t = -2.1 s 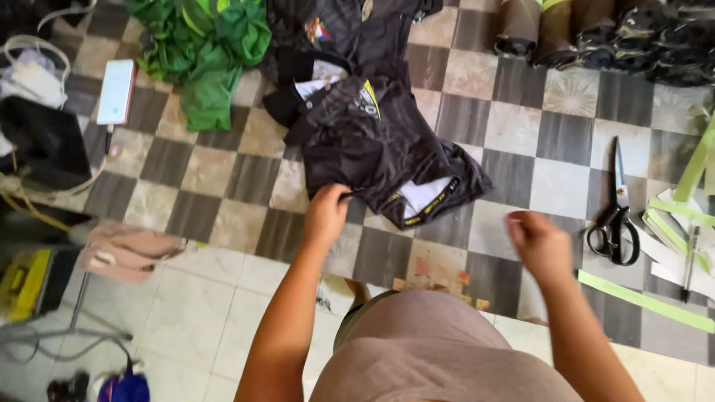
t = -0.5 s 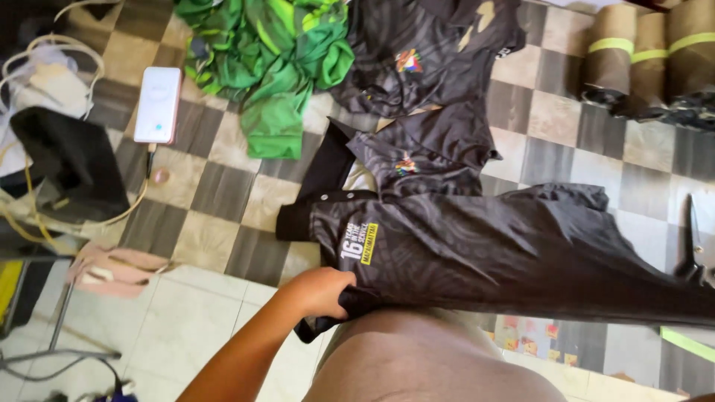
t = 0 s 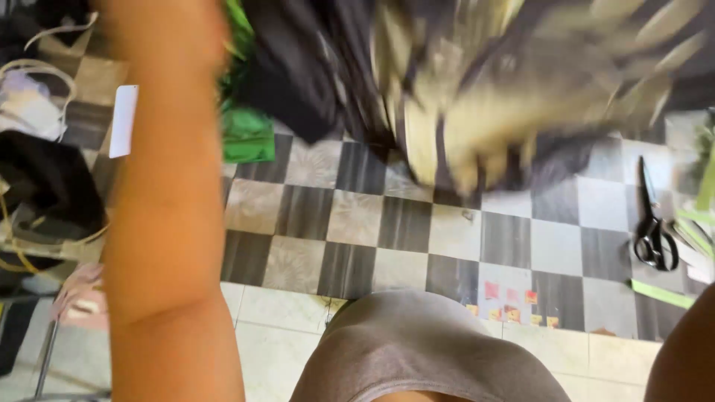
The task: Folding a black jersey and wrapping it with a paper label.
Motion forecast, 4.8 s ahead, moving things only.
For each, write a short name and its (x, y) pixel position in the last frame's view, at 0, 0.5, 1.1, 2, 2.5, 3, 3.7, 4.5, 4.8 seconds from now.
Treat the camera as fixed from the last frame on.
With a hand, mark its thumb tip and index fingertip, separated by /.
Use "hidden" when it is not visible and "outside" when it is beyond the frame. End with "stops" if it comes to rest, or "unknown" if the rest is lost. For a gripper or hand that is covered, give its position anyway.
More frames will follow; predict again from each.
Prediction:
black jersey with gold print: (469, 89) (468, 167) (461, 156) (461, 171) (455, 227) (460, 181) (446, 178) (462, 181) (502, 108)
left hand: (245, 105)/(257, 95) (260, 208)/(274, 189) (462, 210)/(470, 197) (350, 171)/(331, 158) (304, 295)/(310, 292) (303, 127)/(297, 107) (287, 189)/(294, 187) (283, 146)/(284, 151) (271, 8)/outside

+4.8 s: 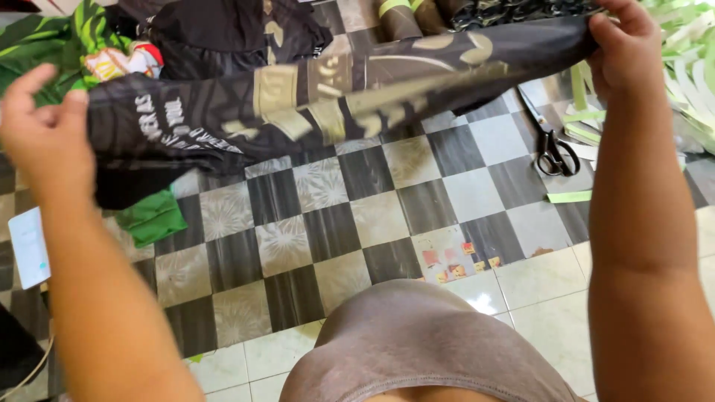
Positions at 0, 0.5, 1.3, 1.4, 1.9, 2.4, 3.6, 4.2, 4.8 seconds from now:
black jersey with gold print: (335, 100) (364, 182) (358, 190) (355, 193) (348, 186) (354, 181) (353, 171) (347, 191) (341, 201)
left hand: (80, 98)/(58, 76) (233, 252)/(223, 221) (207, 279)/(220, 256) (261, 255)/(270, 237) (254, 232)/(224, 210) (238, 196)/(229, 189) (204, 121)/(199, 119) (215, 241)/(227, 233) (228, 214)/(219, 196)
right hand: (590, 24)/(592, 5) (516, 185)/(516, 160) (511, 188)/(510, 170) (469, 189)/(465, 173) (440, 171)/(450, 145) (290, 189)/(296, 177) (460, 97)/(459, 87) (509, 165)/(497, 160) (409, 156)/(417, 133)

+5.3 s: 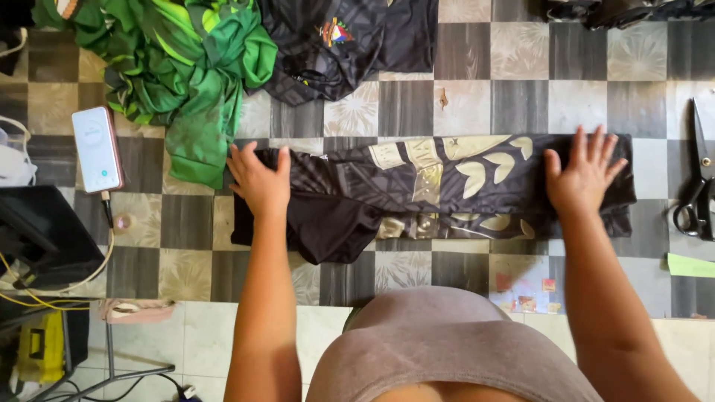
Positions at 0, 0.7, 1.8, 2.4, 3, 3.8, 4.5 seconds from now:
black jersey with gold print: (430, 192) (423, 192) (429, 192) (430, 189) (418, 192) (430, 196) (458, 201)
left hand: (286, 151)/(258, 145) (305, 225)/(302, 218) (289, 213)/(293, 192) (301, 202)/(290, 182) (332, 198)/(311, 161) (386, 235)/(385, 226) (426, 214)/(414, 173)
right hand: (546, 150)/(579, 126) (432, 205)/(430, 198) (374, 166)/(379, 165) (368, 176)/(378, 167) (541, 188)/(573, 163) (612, 236)/(610, 230) (667, 193)/(691, 194)

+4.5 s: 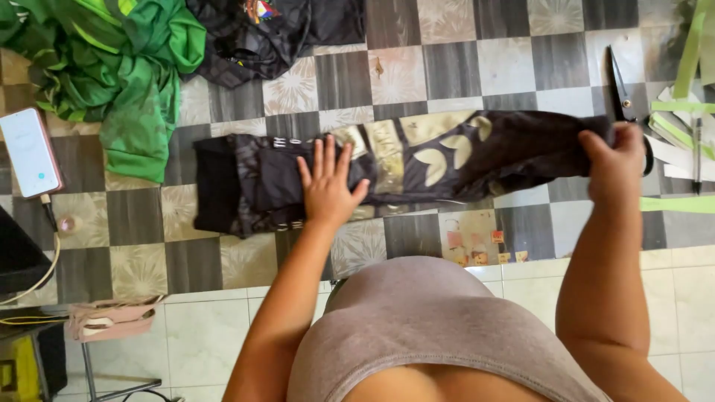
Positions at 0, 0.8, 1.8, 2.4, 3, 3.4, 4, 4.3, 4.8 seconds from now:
black jersey with gold print: (397, 165) (315, 181) (298, 186) (307, 172) (394, 123) stops
left hand: (367, 181)/(350, 142) (249, 185)/(238, 158) (237, 223)/(197, 203) (249, 165)/(232, 147) (349, 208)/(364, 201) (361, 159)/(347, 151) (360, 155)/(347, 148) (365, 135)/(358, 132) (365, 146)/(353, 144)
right hand: (582, 134)/(603, 133) (409, 172)/(404, 145) (242, 171)/(243, 128) (326, 139)/(327, 123) (457, 187)/(448, 173) (440, 164)/(451, 156) (446, 160)/(452, 147) (439, 153)/(441, 151) (441, 160)/(448, 145)

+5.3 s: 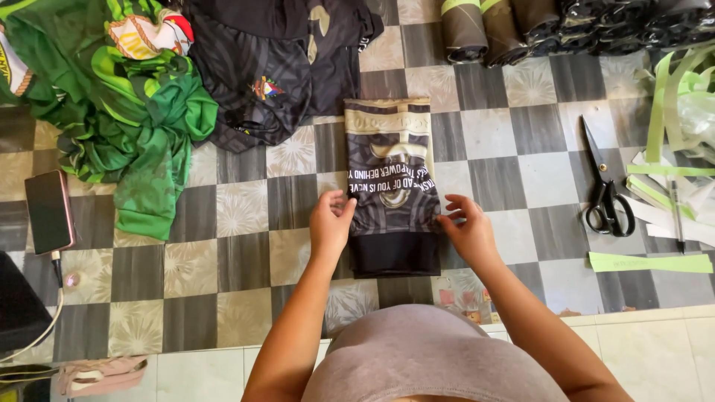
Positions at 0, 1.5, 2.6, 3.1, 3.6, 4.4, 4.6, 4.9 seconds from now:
black jersey with gold print: (391, 186) (391, 175) (384, 190) (384, 185) (383, 218) (380, 211) (382, 215) (381, 222)
left hand: (356, 204)/(343, 197) (357, 214)/(348, 202) (368, 216)/(362, 214) (384, 237)/(389, 218) (378, 251)/(375, 239) (393, 239)/(399, 227) (388, 250)/(393, 227) (385, 251)/(382, 223)
right hand: (440, 222)/(447, 202) (425, 214)/(431, 209) (414, 220)/(415, 212) (402, 221)/(409, 208) (409, 251)/(409, 234) (404, 238)/(406, 216) (399, 258)/(398, 230) (398, 240)/(396, 220)

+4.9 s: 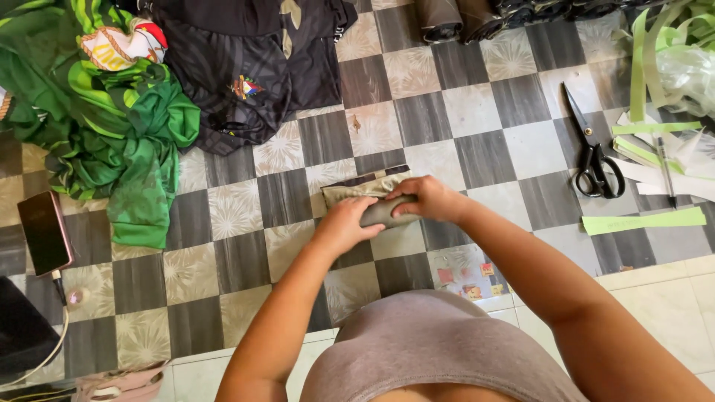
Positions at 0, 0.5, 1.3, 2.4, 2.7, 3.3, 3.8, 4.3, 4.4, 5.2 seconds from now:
black jersey with gold print: (374, 201) (375, 192) (376, 196) (378, 219) (377, 223) (378, 231) (375, 229) (371, 231) (372, 234) (388, 264)
light green paper label strip: (643, 220) (643, 220) (643, 220) (623, 218) (652, 207) (388, 227) (373, 220) (368, 224) (367, 227) (385, 227)
left hand: (380, 230)/(376, 202) (390, 195)/(367, 189) (387, 176)/(371, 170) (377, 200)/(364, 197) (374, 205)/(362, 201) (363, 208)/(361, 206) (377, 220)/(356, 210) (378, 226)/(358, 225) (376, 231)/(357, 221) (380, 290)/(376, 256)
right hand: (393, 217)/(388, 198) (387, 183)/(388, 180) (377, 153)/(388, 163) (635, 226)/(639, 222) (649, 210)/(643, 203) (382, 225)/(387, 222) (387, 229)/(391, 223) (392, 240)/(395, 231) (389, 242)/(393, 235) (391, 238)/(385, 208)

